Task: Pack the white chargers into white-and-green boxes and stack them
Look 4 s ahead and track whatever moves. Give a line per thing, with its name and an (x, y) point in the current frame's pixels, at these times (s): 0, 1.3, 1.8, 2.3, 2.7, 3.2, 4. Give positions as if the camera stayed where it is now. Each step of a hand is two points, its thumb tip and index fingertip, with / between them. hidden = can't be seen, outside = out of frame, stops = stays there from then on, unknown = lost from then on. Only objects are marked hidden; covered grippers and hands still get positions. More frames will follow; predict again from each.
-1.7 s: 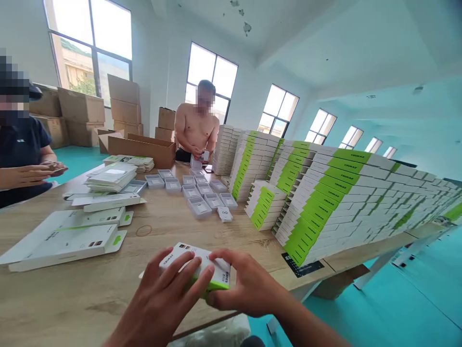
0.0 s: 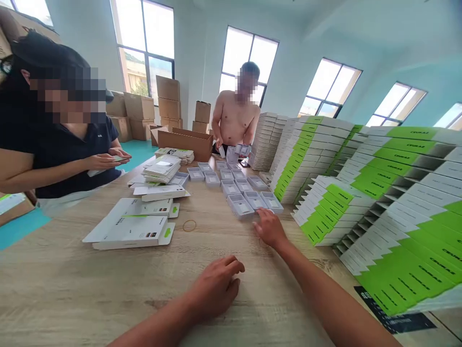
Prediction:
white-and-green box: (131, 228) (223, 291) (228, 252) (224, 250) (221, 248) (222, 252) (224, 259)
small white instruction leaflet: hidden (275, 216) (271, 222) (267, 249) hidden hidden hidden
clear tray with white charger: (241, 206) (241, 206) (241, 206) (241, 206) (241, 206) (223, 249) (268, 273)
left hand: (234, 283)/(245, 277) (199, 273)/(214, 279) (227, 284)/(222, 233) unknown
right hand: (255, 224)/(254, 214) (283, 213)/(275, 211) (280, 221)/(272, 219) (276, 254)/(271, 245) (248, 227)/(247, 214) (236, 264)/(217, 238) (307, 312)/(278, 251)

